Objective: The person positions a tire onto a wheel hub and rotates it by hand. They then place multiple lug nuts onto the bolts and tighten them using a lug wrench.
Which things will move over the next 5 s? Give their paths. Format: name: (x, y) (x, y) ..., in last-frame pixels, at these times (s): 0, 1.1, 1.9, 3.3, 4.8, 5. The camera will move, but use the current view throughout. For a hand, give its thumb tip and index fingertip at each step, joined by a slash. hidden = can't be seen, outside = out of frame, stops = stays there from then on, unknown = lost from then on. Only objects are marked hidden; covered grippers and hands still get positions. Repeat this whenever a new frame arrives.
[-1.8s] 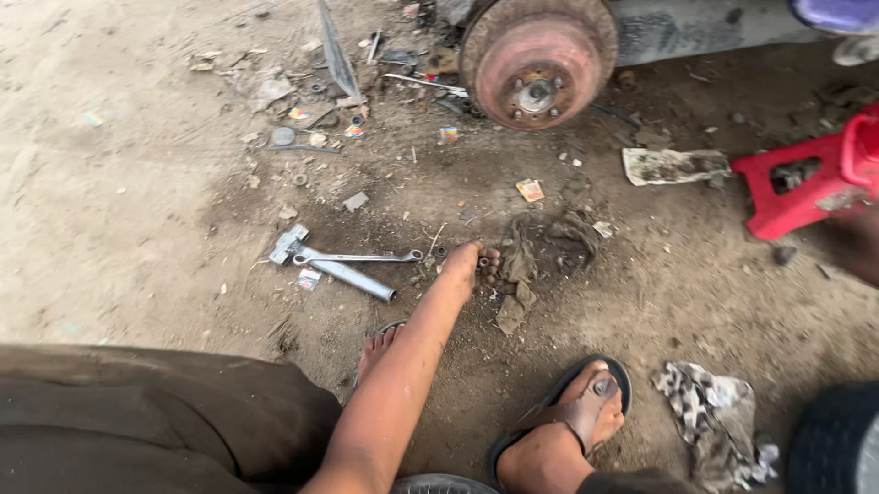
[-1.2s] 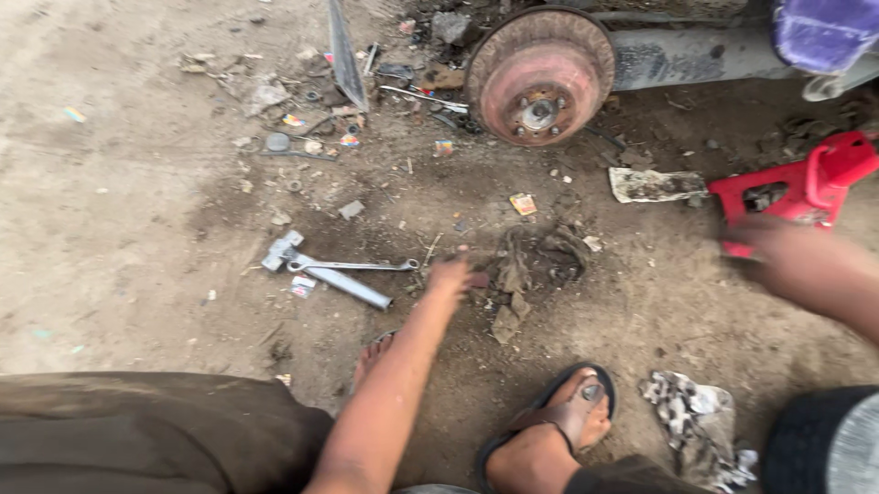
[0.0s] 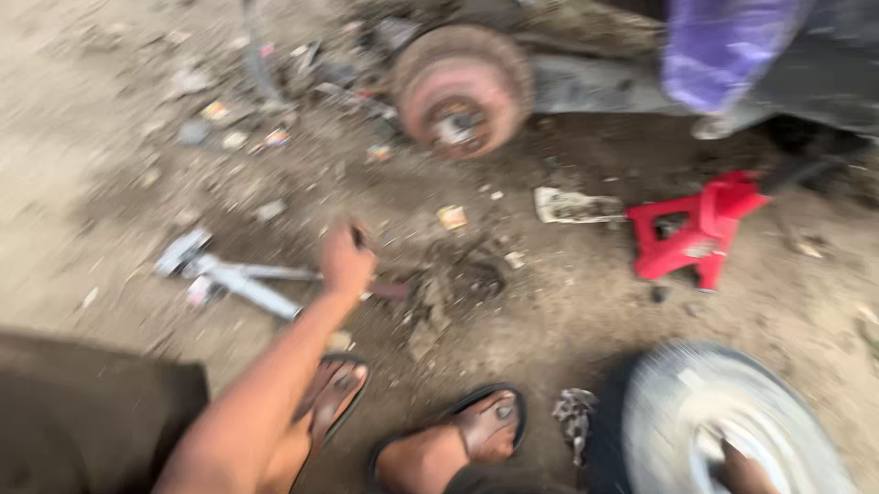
wheel with black tire and white rim: (721, 446) (539, 379) (409, 247) (403, 183) (384, 96) (393, 79)
left hand: (381, 242)/(361, 224) (493, 352)/(451, 310) (498, 227)/(554, 90) (380, 204)/(349, 136) (261, 76)/(290, 108) (272, 81)/(303, 92)
right hand: (690, 406)/(699, 391) (576, 353)/(577, 376) (549, 267)/(515, 269) (580, 196)/(556, 195) (607, 164)/(579, 148) (612, 164)/(583, 146)

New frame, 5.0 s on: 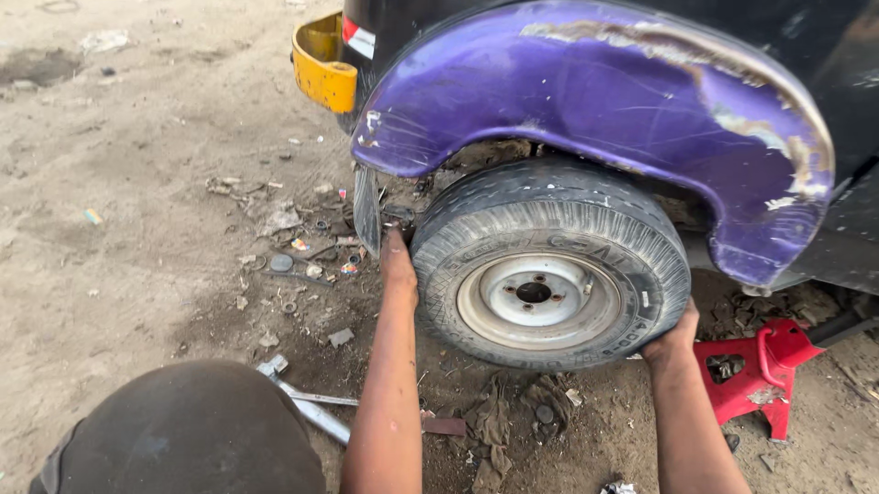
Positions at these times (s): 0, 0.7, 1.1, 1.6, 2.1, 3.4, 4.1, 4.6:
wheel with black tire and white rim: (544, 274) (529, 284) (527, 285) (531, 281) (516, 270) (528, 273) (544, 277) (547, 275)
left hand: (392, 227)/(409, 229) (382, 284)/(408, 274) (385, 302)/(411, 293) (408, 319)/(428, 300) (422, 321)/(440, 302) (384, 301)/(404, 296) (599, 230)/(590, 228) (613, 392)/(623, 379)
right hand: (684, 290)/(653, 272) (670, 257)/(644, 252) (671, 245)/(647, 246) (666, 197)/(662, 200) (633, 177)/(647, 176) (675, 218)/(669, 215) (620, 331)/(601, 332) (557, 352)/(578, 338)

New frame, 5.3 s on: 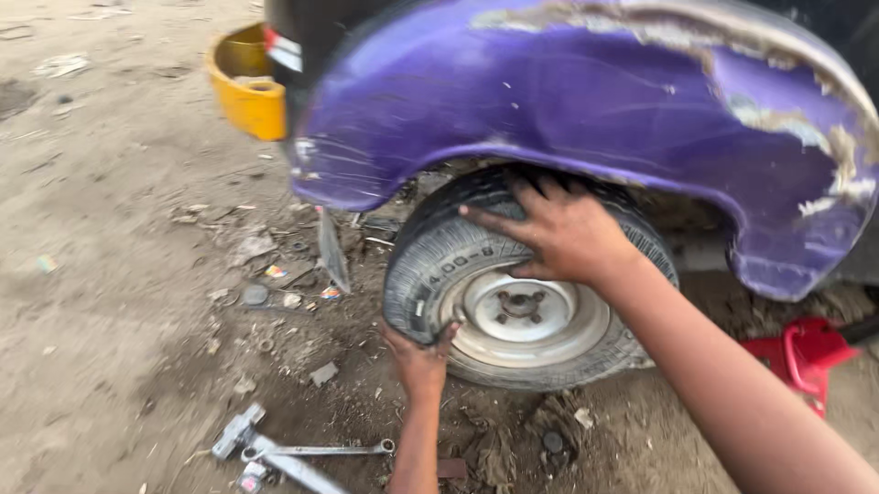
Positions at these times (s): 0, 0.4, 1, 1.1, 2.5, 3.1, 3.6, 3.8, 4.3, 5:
wheel with black tire and white rim: (526, 284) (509, 299) (510, 302) (509, 300) (506, 309) (488, 298) (516, 318) (522, 296) (514, 285) (514, 285)
left hand: (452, 329)/(372, 320) (500, 294)/(495, 235) (611, 446)/(631, 443) (558, 392)/(567, 378) (406, 330)/(374, 295) (421, 336)/(353, 321) (627, 478)/(663, 440) (542, 415)/(552, 390) (317, 404)/(319, 389) (316, 454)/(321, 433)
right hand: (507, 286)/(452, 212) (573, 316)/(650, 282) (452, 366)/(496, 320) (459, 356)/(501, 299) (456, 360)/(472, 346) (493, 292)/(478, 233) (429, 350)/(387, 361) (415, 335)/(384, 328) (510, 386)/(499, 386) outside/(444, 487)

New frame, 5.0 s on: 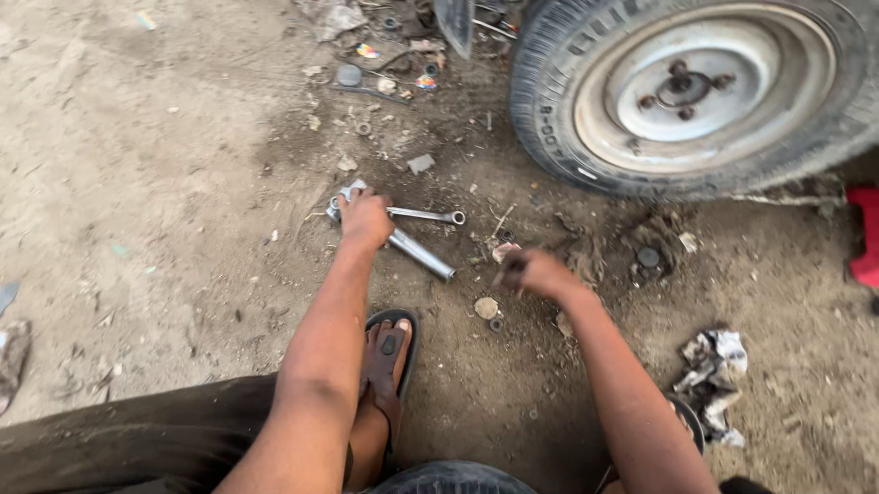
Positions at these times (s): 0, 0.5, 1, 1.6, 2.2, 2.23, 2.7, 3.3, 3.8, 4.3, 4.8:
wheel with black tire and white rim: (691, 75) (691, 75) (691, 75) (691, 75) (691, 75) (691, 75) (691, 75) (691, 75) (691, 75) (691, 75) (707, 58)
silver ring spanner: (401, 211) (378, 210) (358, 197) (355, 170) stops
dark metal lug nut: (345, 260) (345, 260) (345, 260) (345, 260) hidden hidden hidden (270, 239) (330, 184) hidden hidden
dark metal lug nut: (496, 324) (515, 295) hidden hidden hidden hidden hidden hidden hidden hidden hidden
left hand: (383, 224)/(388, 206) (400, 215)/(401, 202) (371, 211)/(366, 191) (358, 192)/(323, 189) (350, 262)/(338, 248) (349, 258)/(339, 245) (340, 239)/(330, 237) (315, 220)/(315, 222) (354, 166)/(365, 178) (545, 134)/(552, 145) outside
right hand: (506, 280)/(504, 275) (502, 289)/(490, 262) (587, 244)/(602, 241) (514, 241)/(514, 229) (370, 257)/(367, 251) (371, 257)/(367, 249) (377, 244)/(370, 237) (367, 231)/(366, 227) (402, 215)/(406, 212) (577, 162)/(581, 152) (650, 105)/(654, 95)

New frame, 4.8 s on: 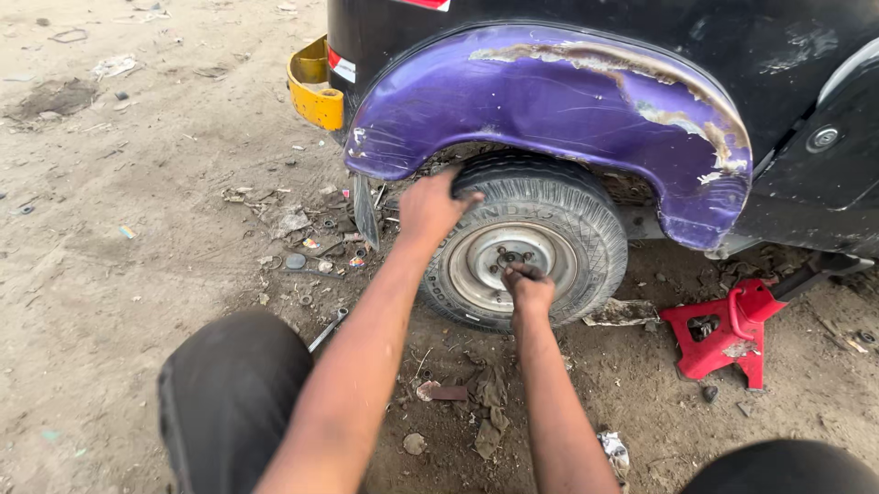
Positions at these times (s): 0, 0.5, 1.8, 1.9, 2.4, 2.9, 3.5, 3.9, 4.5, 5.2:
right hand: (512, 271)/(513, 264) (494, 259)/(503, 255) (516, 261)/(489, 265) (514, 258)/(491, 265) (508, 261)/(496, 267) (510, 267)/(497, 277) (508, 252)/(497, 262) (505, 252)/(497, 261) (510, 252)/(499, 259) (503, 258)/(494, 258)

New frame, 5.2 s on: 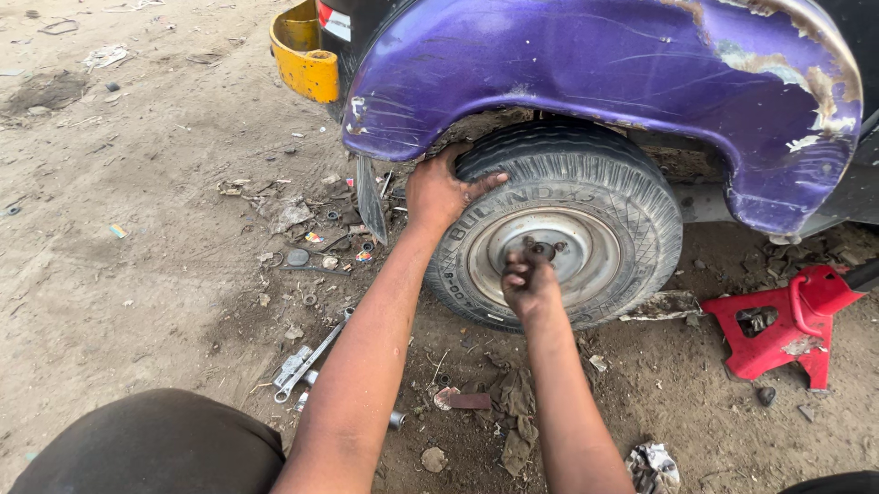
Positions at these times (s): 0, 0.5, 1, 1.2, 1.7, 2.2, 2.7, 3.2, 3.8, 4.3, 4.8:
left hand: (510, 185)/(467, 149) (506, 186)/(464, 151) (505, 186)/(463, 152) (506, 185)/(463, 151) (503, 189)/(462, 154) (502, 177)/(460, 151) (484, 164)/(453, 149) (527, 331)/(530, 315) (544, 350)/(560, 315) (535, 213)/(495, 126) (514, 225)/(448, 178)
right hand: (528, 249)/(517, 249) (533, 243)/(522, 246) (528, 240)/(518, 247) (534, 245)/(518, 249) (514, 246)/(526, 258) (538, 250)/(525, 253) (512, 293)/(498, 309) (561, 314)/(531, 309) (551, 331)/(527, 315) (577, 274)/(576, 273) (585, 277)/(587, 280)

